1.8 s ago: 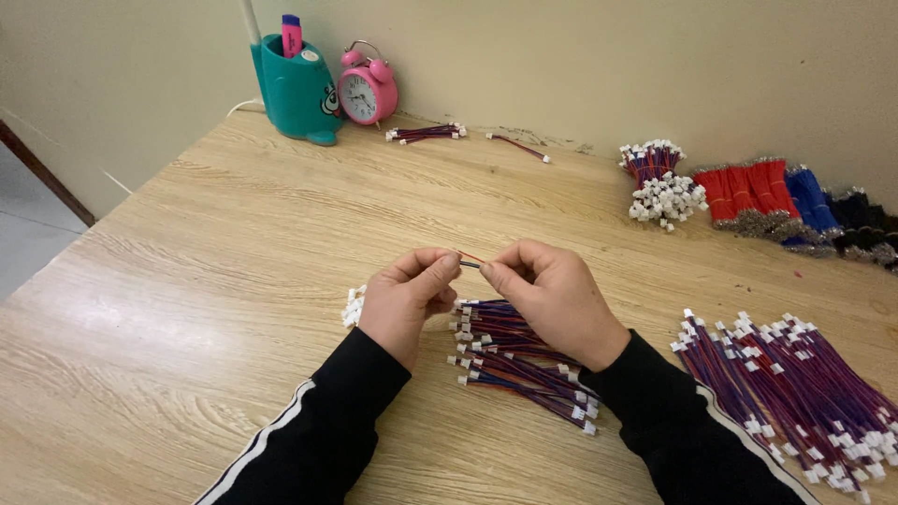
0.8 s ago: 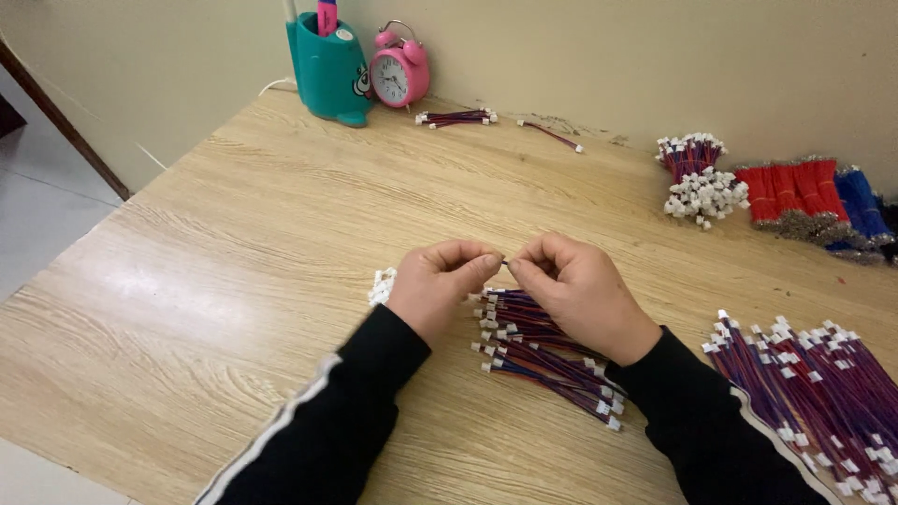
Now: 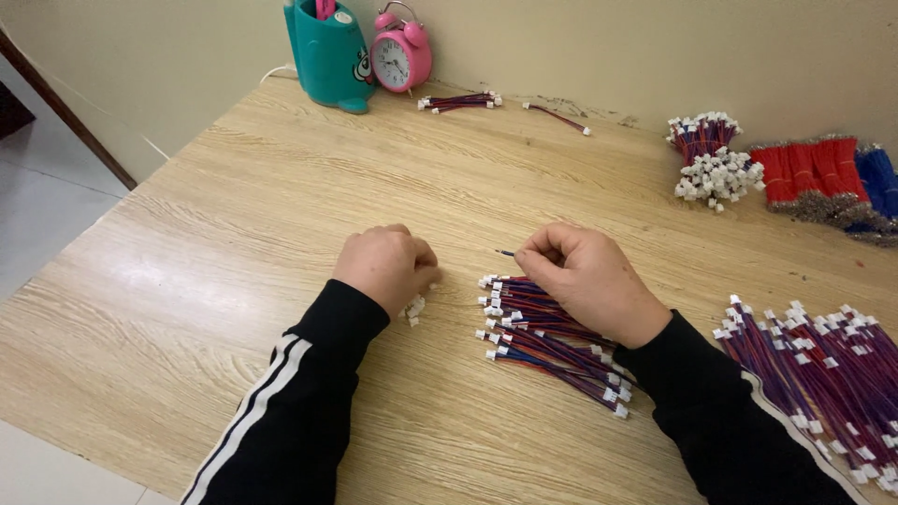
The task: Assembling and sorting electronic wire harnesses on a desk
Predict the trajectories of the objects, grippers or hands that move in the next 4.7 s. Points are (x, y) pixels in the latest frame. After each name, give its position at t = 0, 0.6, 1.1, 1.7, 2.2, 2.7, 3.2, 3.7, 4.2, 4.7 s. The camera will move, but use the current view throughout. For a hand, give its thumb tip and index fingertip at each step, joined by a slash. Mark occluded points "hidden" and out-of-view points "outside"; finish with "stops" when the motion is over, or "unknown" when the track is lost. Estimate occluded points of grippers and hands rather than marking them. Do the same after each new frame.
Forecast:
small white plastic connector: hidden (438, 254) (480, 242) (492, 251) (502, 252) (491, 252) (496, 253) stops
left hand: (436, 274)/(432, 266) (443, 263)/(436, 248) (478, 232)/(483, 237) (485, 240)/(499, 241) (501, 251)/(506, 253) (482, 242)/(495, 245) (485, 242)/(498, 247) stops

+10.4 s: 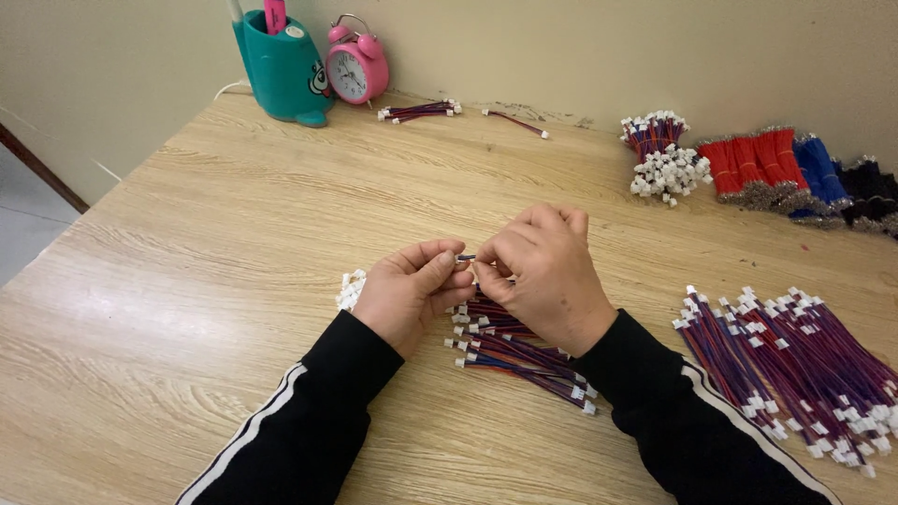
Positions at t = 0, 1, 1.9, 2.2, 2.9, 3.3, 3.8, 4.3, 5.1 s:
single red and blue wire harness: (470, 260) (471, 266) (521, 279) hidden hidden hidden hidden hidden hidden
large bundle of wire harnesses: (521, 351) (521, 351) (521, 351) (523, 334) (516, 300) (526, 300) (570, 319) (587, 334) outside
left hand: (449, 255)/(459, 247) (456, 262)/(466, 255) (481, 279)/(488, 269) (469, 278)/(472, 247) (463, 311)/(460, 278) (459, 335)/(457, 306) (538, 332)/(495, 299) (592, 294)/(619, 316) outside
right hand: (477, 257)/(488, 267) (473, 264)/(486, 274) (525, 242)/(527, 213) (490, 371)/(508, 271) (515, 323)/(526, 300) (539, 314)/(538, 313) (556, 315)/(544, 297) (584, 368)/(591, 314) outside

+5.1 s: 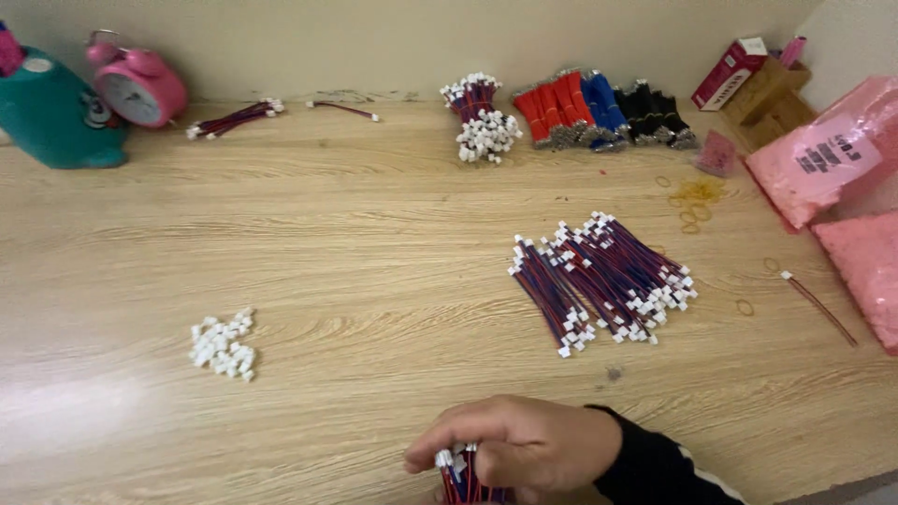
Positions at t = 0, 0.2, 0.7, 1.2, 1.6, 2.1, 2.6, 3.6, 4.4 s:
large bundle of wire harnesses: (469, 481) (457, 455) (465, 338) (474, 325) (461, 321) (424, 315) (382, 297) (439, 330) (444, 310)
handful of wire harnesses: (550, 295) (550, 295) (517, 280) (517, 265) (464, 292) hidden hidden hidden hidden
left hand: (484, 431)/(492, 432) (475, 395)/(470, 426) (469, 291)/(482, 293) (486, 276)/(490, 274) (486, 279)/(487, 275) (448, 283)/(453, 267) (373, 255)/(387, 247) (462, 351)/(440, 263) (476, 358)/(460, 276)
right hand: (480, 466)/(413, 462) (472, 403)/(423, 394) (510, 306)/(535, 286) (513, 289)/(533, 283) (476, 330)/(477, 312) (476, 316)/(473, 256) (465, 314)/(457, 289) (411, 366)/(411, 315) (418, 294)/(407, 287)

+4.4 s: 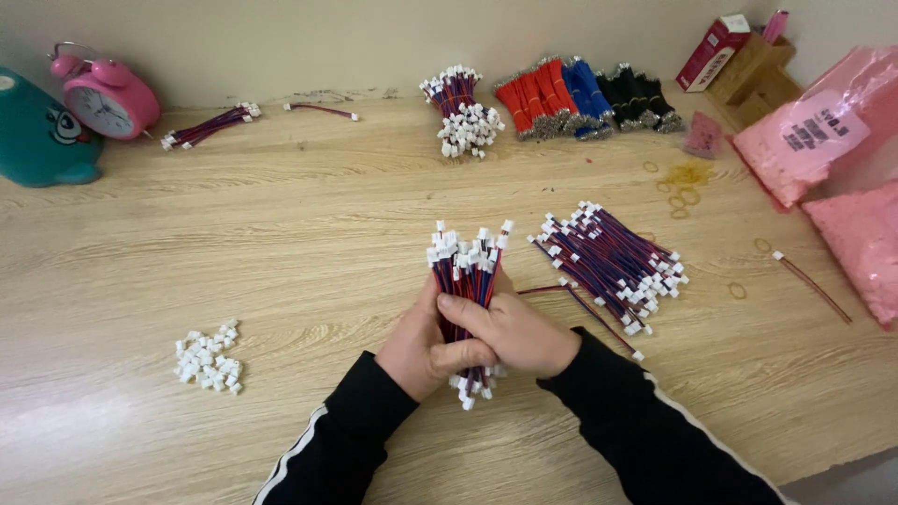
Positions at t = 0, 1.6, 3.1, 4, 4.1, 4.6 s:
large bundle of wire harnesses: (467, 309) (462, 443) (450, 341) stops
single red and blue wire harness: (602, 321) hidden (565, 271) hidden hidden hidden
single red and blue wire harness: (537, 289) (537, 289) (537, 289) (557, 297) (581, 276) (556, 280)
left hand: (499, 358)/(484, 275) (493, 404)/(483, 462) (467, 298)/(482, 300) stops
right hand: (443, 293)/(431, 285) (511, 276)/(511, 259) (559, 271)/(540, 270) (554, 308)/(570, 307) (569, 288)/(580, 283) (586, 279)/(598, 271)

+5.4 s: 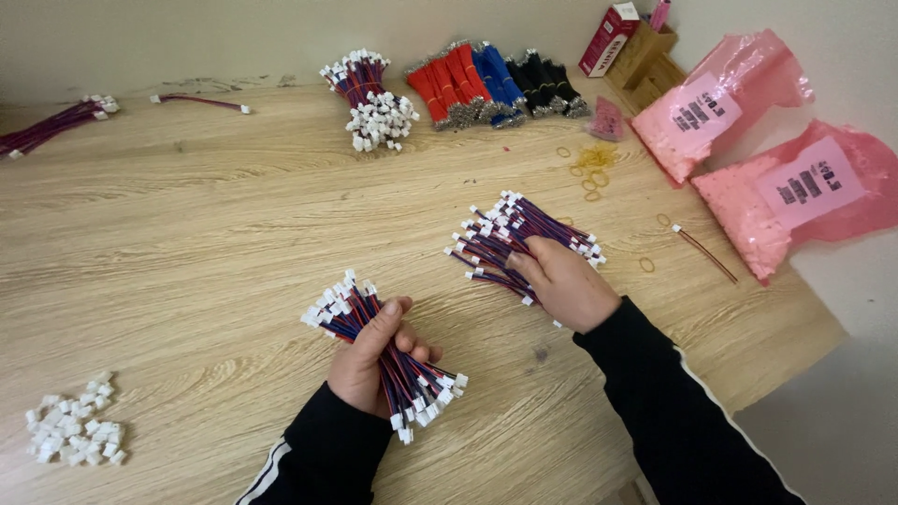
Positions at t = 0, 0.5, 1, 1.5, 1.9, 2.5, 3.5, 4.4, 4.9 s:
large bundle of wire harnesses: (383, 353) (390, 357) (405, 353) (401, 352) (389, 345) stops
small bunch of wire harnesses: (516, 278) (456, 324) (443, 277) hidden hidden hidden hidden hidden hidden
handful of wire harnesses: hidden hidden hidden hidden (500, 263) (491, 283) (460, 313) (486, 329) (463, 308)
left hand: (395, 304)/(409, 306) (422, 314)/(421, 343) (438, 328)/(432, 292) (423, 320)/(434, 301) (402, 306)/(408, 321) (401, 306)/(406, 310) (414, 309)/(415, 319) (422, 316)/(419, 330) (415, 314)/(419, 301)
right hand: (510, 258)/(534, 272) (459, 324)/(456, 331) (416, 277)/(415, 289) (407, 308)/(402, 272) (497, 280)/(512, 260) (495, 294)/(508, 284) (464, 321)/(462, 320) (438, 340)/(450, 337) (429, 295)/(427, 305)

